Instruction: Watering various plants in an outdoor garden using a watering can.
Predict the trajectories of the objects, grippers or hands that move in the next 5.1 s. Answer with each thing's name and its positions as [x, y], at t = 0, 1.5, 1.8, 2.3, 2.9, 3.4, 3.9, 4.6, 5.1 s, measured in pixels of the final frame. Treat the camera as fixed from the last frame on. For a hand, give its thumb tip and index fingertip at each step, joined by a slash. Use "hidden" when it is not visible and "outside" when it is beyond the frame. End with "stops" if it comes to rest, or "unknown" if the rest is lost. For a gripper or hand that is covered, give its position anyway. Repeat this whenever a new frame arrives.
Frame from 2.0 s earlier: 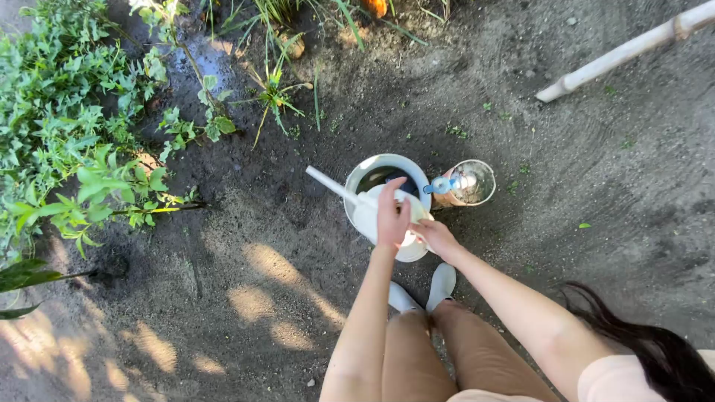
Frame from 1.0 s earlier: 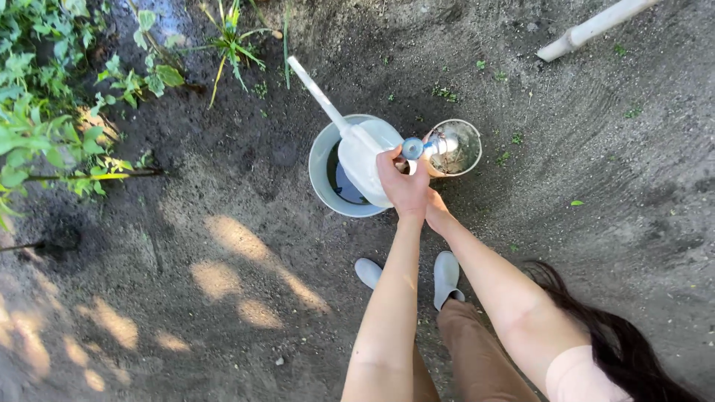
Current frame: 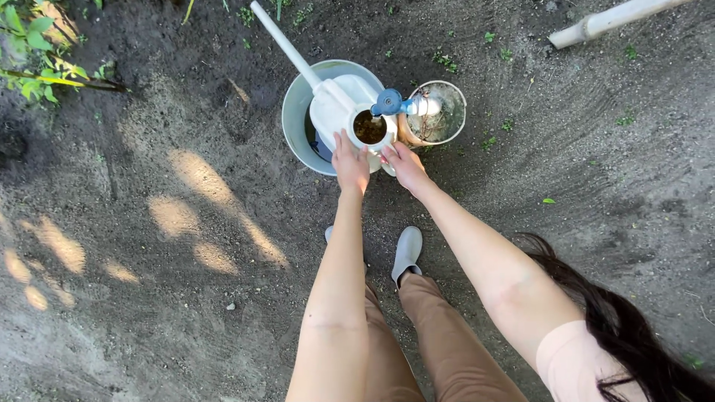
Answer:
right hand: [385, 146]/[382, 149] [370, 151]/[378, 145] [375, 160]/[377, 152] [373, 154]/[378, 153] stops

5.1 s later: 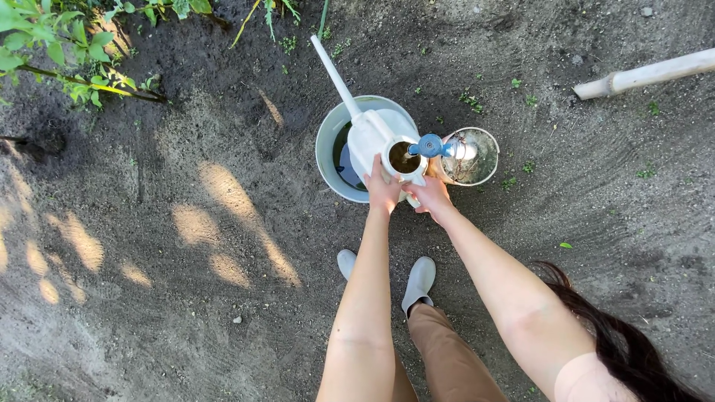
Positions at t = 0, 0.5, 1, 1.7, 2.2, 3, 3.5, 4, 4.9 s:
left hand: [400, 176]/[377, 153] [399, 176]/[376, 153] [397, 174]/[378, 149] [393, 177]/[376, 155] [384, 175]/[370, 157] [389, 178]/[372, 157] [389, 179]/[372, 158] stops

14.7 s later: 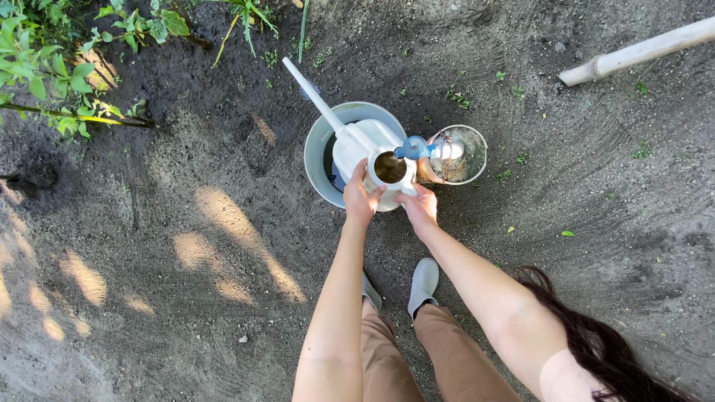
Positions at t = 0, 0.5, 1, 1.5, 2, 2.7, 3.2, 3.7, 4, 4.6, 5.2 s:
white plastic watering can: [371, 154] [373, 152] [374, 152] [373, 153] [373, 153] [370, 161] [367, 158] [369, 169] [373, 176] [262, 154] outside
left hand: [386, 188]/[365, 158] [388, 184]/[368, 155] [388, 184]/[370, 151] [388, 186]/[369, 150] [389, 186]/[370, 150] [435, 165]/[404, 139] [433, 144]/[425, 140] [374, 170]/[343, 159] [383, 195]/[368, 195] [275, 168]/[263, 172] outside
right hand: [396, 198]/[396, 187] [396, 195]/[398, 184] [397, 195]/[399, 185] [397, 197]/[398, 184] [398, 196]/[399, 185] [400, 192]/[396, 184] [398, 193]/[398, 192] [400, 205]/[398, 194] [406, 216]/[402, 204] [319, 194]/[320, 185] [48, 55]/[54, 41]

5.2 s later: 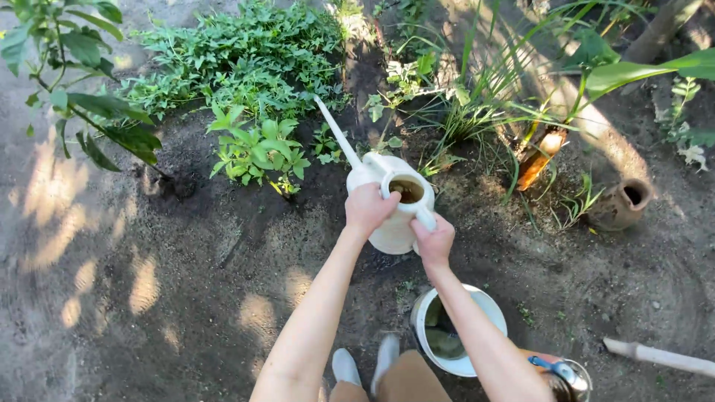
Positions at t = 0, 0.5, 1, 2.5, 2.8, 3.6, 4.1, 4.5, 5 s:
white plastic watering can: [389, 201] [346, 138] [288, 78] [201, 9] outside outside outside outside outside
left hand: [397, 195]/[382, 202] [333, 130]/[338, 136] [270, 83]/[275, 81] outside/[222, 17] outside outside outside outside outside
right hand: [413, 221]/[417, 215] [364, 145]/[367, 146] [299, 78]/[305, 78] outside/[215, 5] outside outside outside outside outside

